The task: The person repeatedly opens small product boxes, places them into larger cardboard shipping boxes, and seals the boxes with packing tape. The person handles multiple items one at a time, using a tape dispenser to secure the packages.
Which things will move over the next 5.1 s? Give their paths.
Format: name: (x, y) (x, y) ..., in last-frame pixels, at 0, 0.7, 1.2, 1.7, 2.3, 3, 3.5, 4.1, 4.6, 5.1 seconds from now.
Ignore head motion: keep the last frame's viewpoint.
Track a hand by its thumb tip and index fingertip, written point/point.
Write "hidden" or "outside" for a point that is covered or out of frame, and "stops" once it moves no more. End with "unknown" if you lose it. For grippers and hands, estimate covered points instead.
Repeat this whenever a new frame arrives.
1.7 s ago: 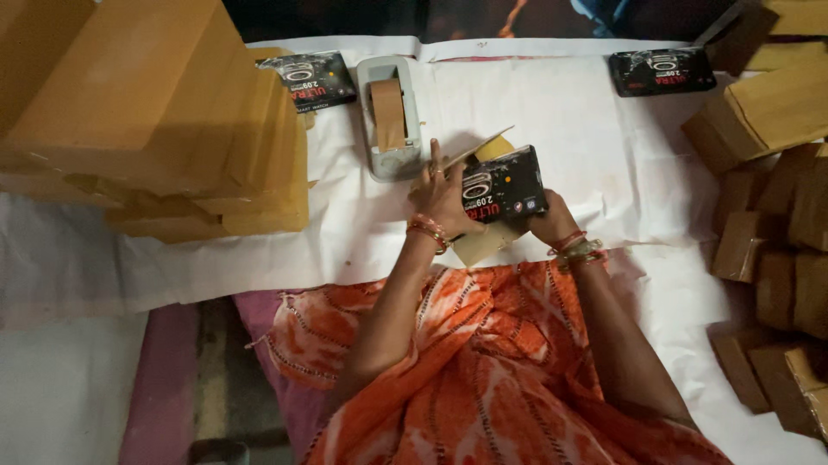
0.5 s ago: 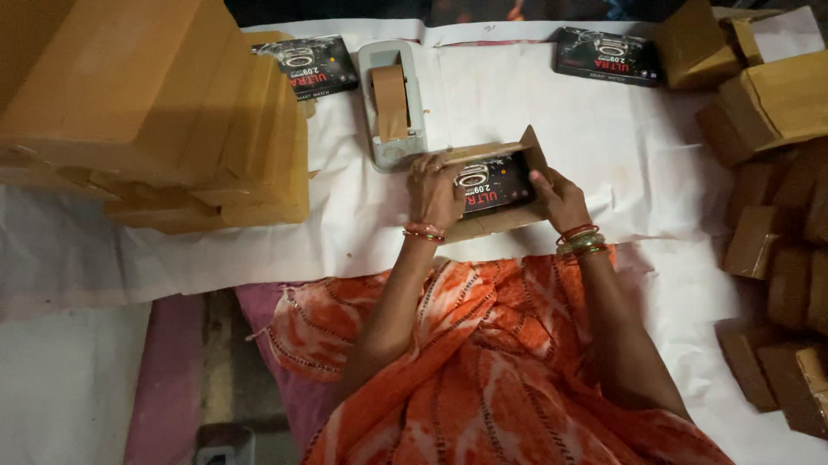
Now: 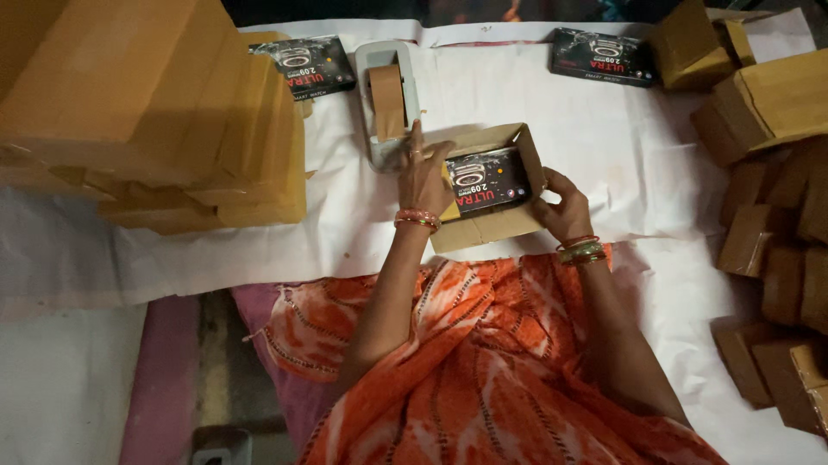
yellow cardboard shipping box: (484, 187) (474, 183) (470, 192) (471, 198) (482, 188) (496, 159) (498, 158) (497, 158) (497, 156) (487, 157)
strip of brown packing tape: hidden hidden hidden hidden hidden hidden hidden (402, 149) (453, 156) (497, 152)
left hand: (445, 189)/(453, 143) (459, 214)/(448, 192) (436, 198)/(432, 183) (441, 196)/(438, 197) (484, 236)/(476, 189) (487, 187)/(463, 148) (486, 192)/(463, 153) (489, 198)/(468, 160) (486, 200)/(465, 164) (494, 194)/(469, 161)
right hand: (535, 199)/(537, 167) (533, 230)/(523, 186) (515, 200)/(530, 170) (517, 199)/(516, 191) (531, 183)/(552, 155) (401, 133)/(413, 129) (390, 135)/(401, 137) (421, 174)/(463, 155) (445, 147)/(454, 145) (487, 155)/(498, 145)

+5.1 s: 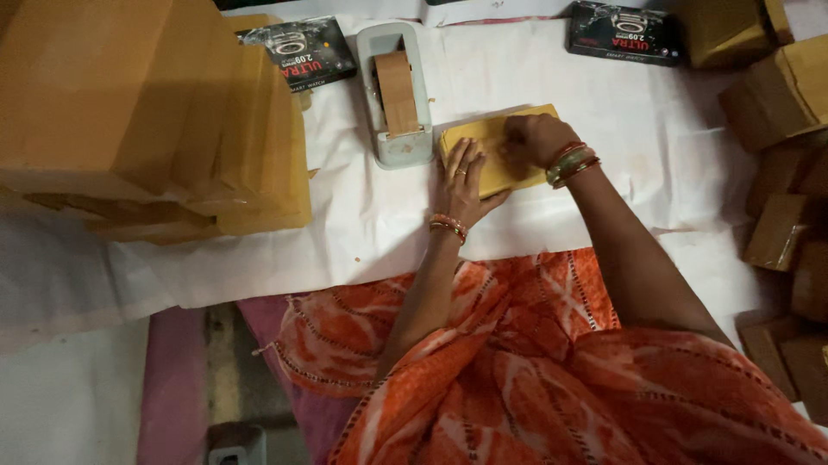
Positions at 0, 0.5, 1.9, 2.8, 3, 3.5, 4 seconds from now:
yellow cardboard shipping box: (502, 151) (504, 149) (505, 154) (532, 156) (537, 148) (548, 141) (574, 162)
strip of brown packing tape: (512, 146) (519, 145) (512, 151) (541, 152) (541, 152) (552, 142) hidden
left hand: (510, 191)/(482, 156) (507, 193)/(482, 154) (504, 198)/(456, 138) (477, 167)/(460, 140) (465, 175)/(459, 139) (510, 184)/(486, 144) (503, 174)/(495, 147)
right hand: (502, 148)/(513, 137) (538, 132)/(567, 83) (516, 142)/(556, 112) (469, 185)/(478, 151) (482, 175)/(483, 141) (557, 138)/(594, 101) (624, 157)/(610, 161)

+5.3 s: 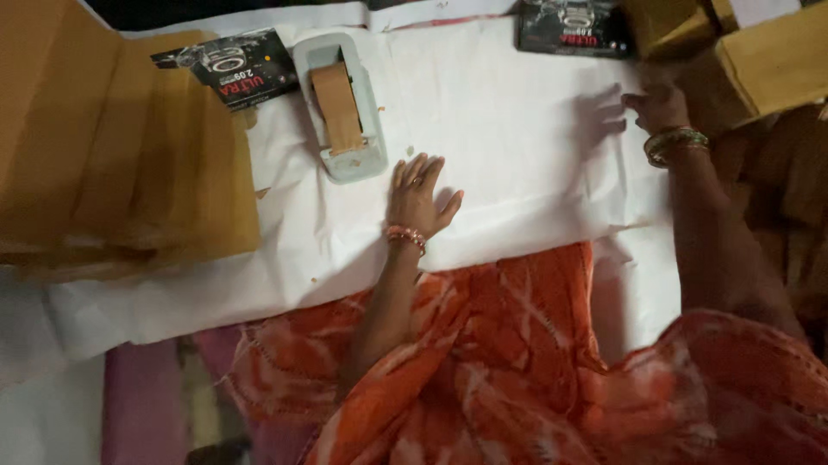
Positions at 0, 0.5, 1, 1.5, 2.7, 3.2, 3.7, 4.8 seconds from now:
yellow cardboard shipping box: (683, 23) (683, 23) (685, 28) (606, 69) (449, 86) stops
black smartwatch box with lift-off lid: (573, 26) (573, 26) (573, 26) (573, 26) (569, 26) (568, 74) (505, 183) (468, 175)
left hand: (459, 193)/(440, 161) (461, 200)/(441, 162) (462, 204)/(442, 164) (462, 201)/(442, 163) (446, 177)/(439, 164) (450, 183)/(444, 157) (442, 189)/(423, 149) (450, 187)/(409, 140)
right hand: (626, 96)/(633, 83) (684, 95)/(708, 93) (695, 54)/(726, 44) (577, 76)/(574, 68) (585, 70)/outside (569, 121)/(601, 72) (528, 221)/(517, 151) (478, 214)/(487, 166)

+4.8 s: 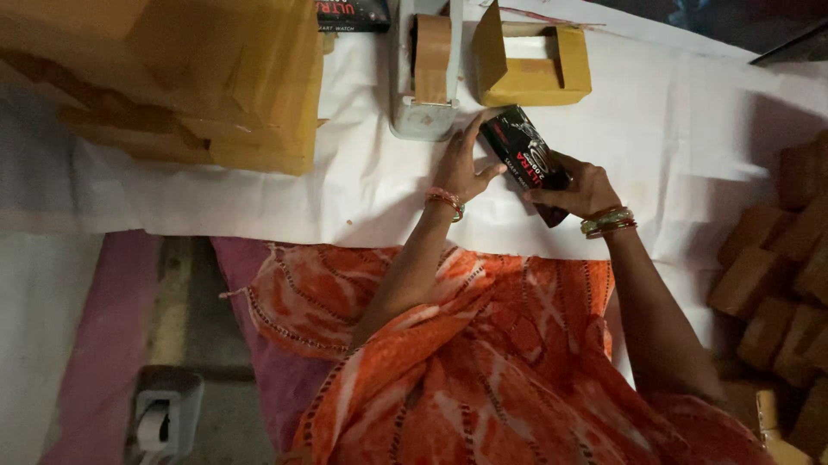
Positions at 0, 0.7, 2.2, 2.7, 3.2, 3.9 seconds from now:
black smartwatch box with lift-off lid: (528, 161) (533, 155) (535, 154) (575, 157) (603, 162) (604, 174)
left hand: (503, 170)/(479, 112) (515, 154)/(512, 146) (511, 159)/(505, 148) (512, 158)/(507, 154) (511, 160)/(507, 149) (504, 159)/(501, 146)
right hand: (528, 199)/(545, 158) (539, 179)/(553, 155) (544, 174)/(554, 155) (573, 182)/(594, 154) (583, 198)/(619, 173) (560, 209)/(568, 201)

